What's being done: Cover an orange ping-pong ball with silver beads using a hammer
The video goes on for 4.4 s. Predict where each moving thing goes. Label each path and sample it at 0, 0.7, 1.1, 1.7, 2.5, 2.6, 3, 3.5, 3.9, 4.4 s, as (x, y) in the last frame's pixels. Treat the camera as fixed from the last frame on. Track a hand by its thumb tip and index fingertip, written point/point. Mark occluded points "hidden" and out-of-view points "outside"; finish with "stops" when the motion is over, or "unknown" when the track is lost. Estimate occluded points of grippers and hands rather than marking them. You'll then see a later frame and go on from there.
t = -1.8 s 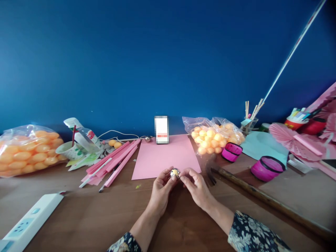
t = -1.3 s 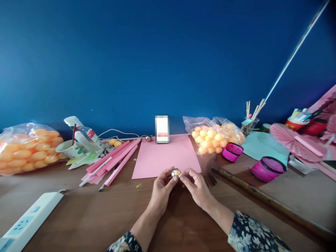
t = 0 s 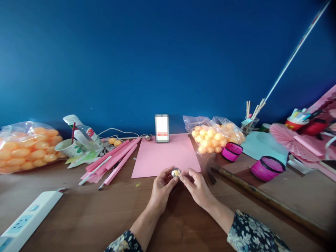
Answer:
right hand: (182, 176)/(182, 179) (182, 176)/(181, 179) (182, 176)/(182, 180) (182, 176)/(181, 180) (182, 176)/(181, 181) (182, 176)/(182, 181) (182, 176)/(182, 182) (181, 176)/(182, 182) (181, 176)/(182, 181) (191, 168)/(191, 170)

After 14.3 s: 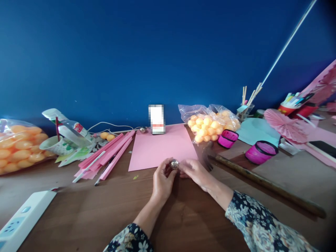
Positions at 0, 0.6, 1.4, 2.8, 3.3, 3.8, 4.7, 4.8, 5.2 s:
orange ping-pong ball studded with silver beads: (174, 164) (174, 164) (174, 163) (175, 164) (175, 164) (175, 163) (165, 162) (161, 162) (149, 160)
left hand: (178, 170)/(173, 159) (177, 169)/(173, 158) (177, 168)/(172, 158) (176, 170)/(174, 159) (177, 169)/(174, 158) (174, 165)/(172, 158) (161, 159)/(165, 156) (156, 158)/(164, 157) (146, 156)/(151, 153)
right hand: (178, 165)/(180, 168) (179, 163)/(178, 167) (178, 164)/(178, 168) (176, 164)/(179, 167) (177, 164)/(180, 166) (178, 170)/(179, 162) (198, 151)/(196, 148) (199, 151)/(197, 148) (208, 144)/(207, 142)

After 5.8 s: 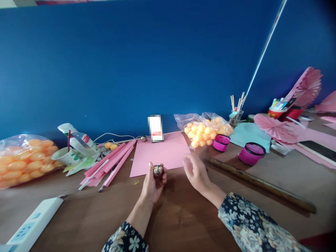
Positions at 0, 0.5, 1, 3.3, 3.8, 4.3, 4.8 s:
orange ping-pong ball studded with silver beads: (158, 170) (162, 176) (164, 176) (165, 177) (170, 177) (165, 178) (161, 195)
claw hammer with wooden handle: (251, 180) (251, 180) (251, 180) (251, 180) (251, 180) (251, 180) (254, 188)
left hand: (154, 163)/(162, 165) (159, 166)/(166, 173) (160, 166)/(169, 172) (160, 171)/(170, 173) (167, 171)/(174, 173) (161, 172)/(169, 170) (158, 197)/(158, 184)
right hand: (186, 162)/(183, 160) (174, 177)/(170, 175) (177, 173)/(174, 173) (220, 174)/(219, 158) (222, 172)/(220, 160) (223, 171)/(219, 160) (220, 169)/(215, 161)

